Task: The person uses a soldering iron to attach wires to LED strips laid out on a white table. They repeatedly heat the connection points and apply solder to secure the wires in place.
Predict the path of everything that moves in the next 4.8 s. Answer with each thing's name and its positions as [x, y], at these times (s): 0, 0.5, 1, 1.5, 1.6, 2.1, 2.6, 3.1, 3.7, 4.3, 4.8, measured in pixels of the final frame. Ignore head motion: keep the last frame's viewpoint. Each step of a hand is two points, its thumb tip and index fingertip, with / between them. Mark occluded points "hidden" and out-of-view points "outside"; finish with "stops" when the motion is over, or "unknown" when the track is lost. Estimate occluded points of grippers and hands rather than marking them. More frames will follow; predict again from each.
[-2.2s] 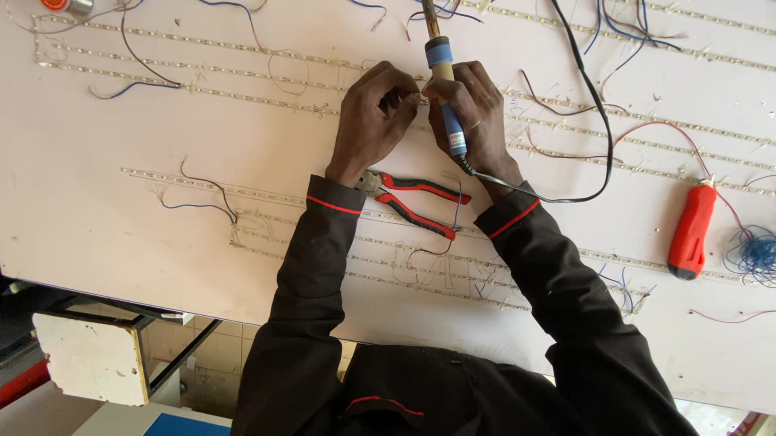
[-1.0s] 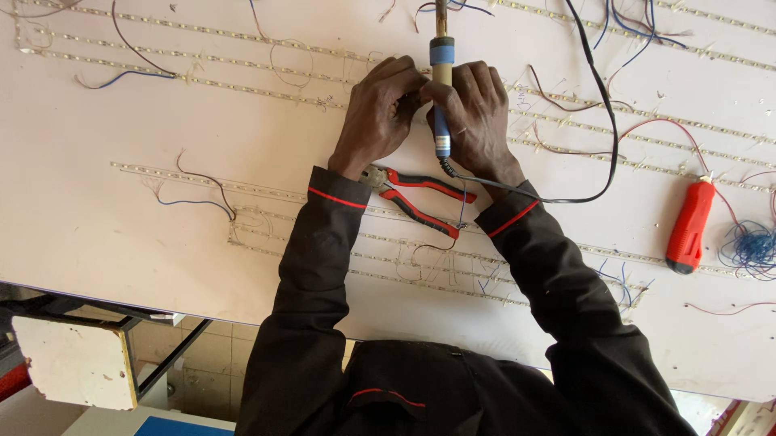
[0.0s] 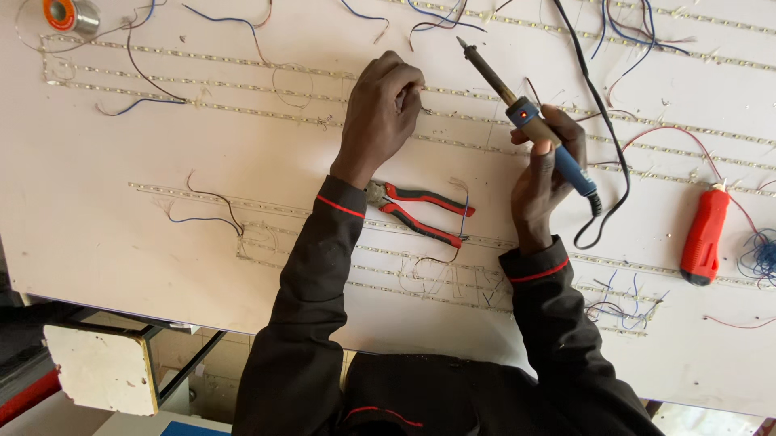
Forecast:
blue and beige soldering iron: [527, 117] [516, 130] [507, 133] [507, 133] [507, 132] [509, 134] [511, 132] [516, 128] [518, 126] [524, 121] [524, 120]
left hand: [412, 86]/[417, 94] [404, 89]/[416, 92] [408, 87]/[418, 93] [409, 88]/[416, 91] [409, 88]/[417, 91] [407, 90]/[415, 92] [409, 89]/[416, 92] [403, 91]/[416, 92] [407, 91]/[414, 93] [415, 85]/[426, 77] [426, 108]/[423, 98]
right hand: [546, 145]/[545, 114] [538, 147]/[533, 132] [529, 146]/[522, 132] [529, 146]/[523, 133] [528, 146]/[522, 132] [531, 148]/[525, 133] [536, 145]/[529, 132] [542, 144]/[534, 131] [544, 143]/[536, 129] [552, 138]/[542, 126] [554, 136]/[541, 123]

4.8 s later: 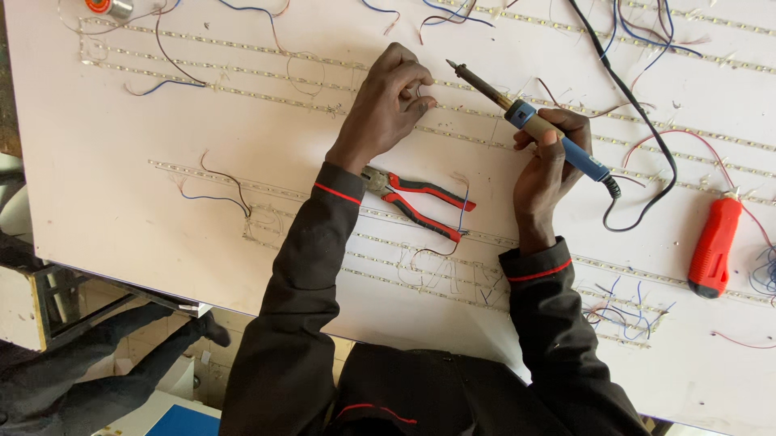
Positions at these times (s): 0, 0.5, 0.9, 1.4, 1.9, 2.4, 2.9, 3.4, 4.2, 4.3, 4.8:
blue and beige soldering iron: [525, 116] [544, 104] [579, 138] [530, 193] [552, 185] [566, 172] [522, 163] [446, 145] [552, 107] [539, 93] outside
short red wire piece: [418, 91] [367, 148] stops
left hand: [431, 103]/[427, 92] [366, 115]/[361, 106] [229, 171]/[220, 167] [329, 139]/[326, 133] [427, 140]/[432, 135] [373, 149]/[375, 144] [229, 81]/[209, 60] outside [342, 103]/[348, 84] [354, 144]/[356, 119] [359, 111]/[365, 106]
right hand: [552, 133]/[542, 121] [579, 122]/[569, 101] [612, 168]/[610, 139] [561, 221]/[553, 189] [592, 219]/[573, 180] [612, 216]/[584, 171] [556, 200]/[543, 161] [475, 179]/[469, 140] [541, 157]/[566, 115] [519, 136]/[539, 106] [443, 40]/[447, 13]

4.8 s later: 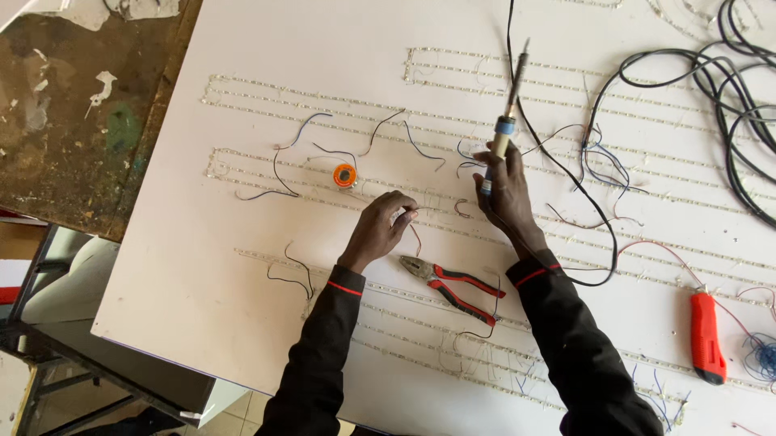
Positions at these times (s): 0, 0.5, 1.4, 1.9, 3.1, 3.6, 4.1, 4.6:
blue and beige soldering iron: [504, 128] [534, 164] [564, 131] [658, 103] [587, 134] [580, 134] stops
bunch of short blue and dark wires: [473, 159] [465, 209] stops
short curved blue wire: [418, 149] [418, 149] [418, 149] [418, 149] [426, 126] [446, 106] stops
left hand: [413, 213]/[418, 211] [408, 188]/[413, 181] [462, 139]/[451, 152] [468, 121]/[456, 132] [485, 122]/[483, 127] stops
right hand: [475, 172]/[478, 157] [501, 209]/[510, 194] [623, 147]/[588, 121] [715, 145]/[693, 103] [629, 127]/[603, 136] [621, 126]/[596, 138] stops

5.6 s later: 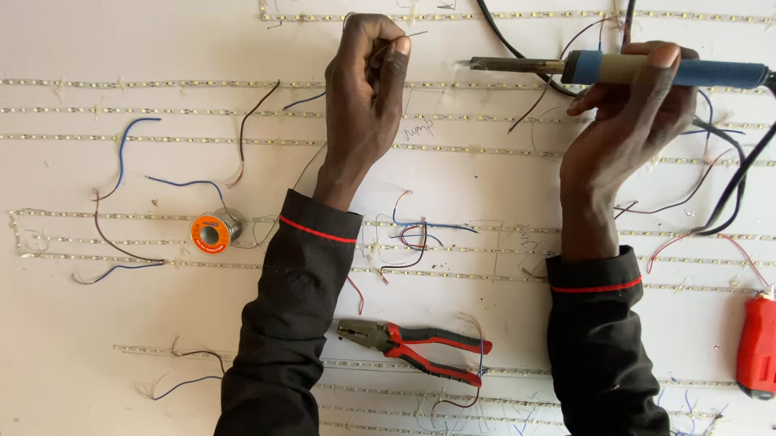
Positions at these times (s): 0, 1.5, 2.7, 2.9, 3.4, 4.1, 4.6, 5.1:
blue and beige soldering iron: [592, 68] [587, 79] [591, 80] [595, 79] [592, 78] [592, 77] [600, 74] outside
left hand: [401, 42]/[401, 49] [423, 86]/[424, 93] [423, 86]/[424, 93] [428, 83]/[429, 91] [429, 82]/[431, 92] [433, 78]/[432, 89] [420, 77]/[430, 85] [326, 24]/[328, 27]
right hand: [673, 55]/[619, 68] [670, 63]/[620, 72] [677, 62]/[624, 81] [682, 64]/[630, 77] [680, 62]/[626, 75] [679, 62]/[624, 71] [692, 60]/[631, 73] outside

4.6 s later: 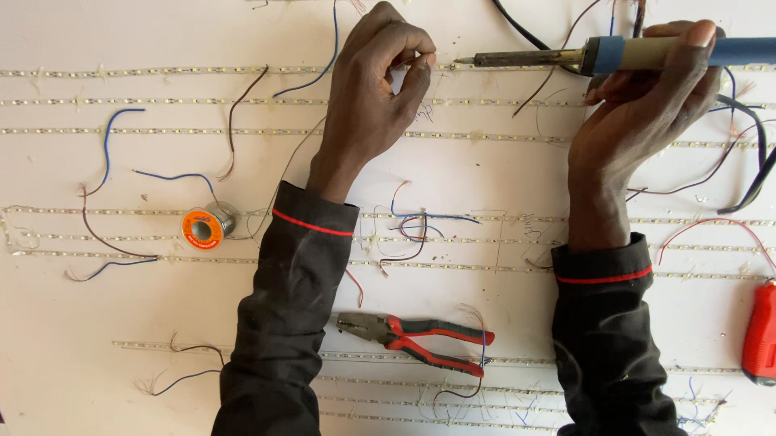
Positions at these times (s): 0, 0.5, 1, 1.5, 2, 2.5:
blue and beige soldering iron: [610, 55] outside [565, 22] [506, 15] [500, 33] [518, 21]
bunch of short blue and dark wires: [415, 225] [415, 225] [415, 225] [415, 225] [416, 222] [415, 245]
left hand: [416, 61]/[427, 70] [313, 4]/[315, 8] outside/[309, 1] [303, 206]/[301, 219] [399, 225]/[405, 224] [387, 182]/[394, 183]
right hand: [712, 38]/[643, 53] outside [631, 40]/[609, 21] [567, 46]/[548, 2] [558, 56]/[538, 25] [529, 93]/[512, 37]

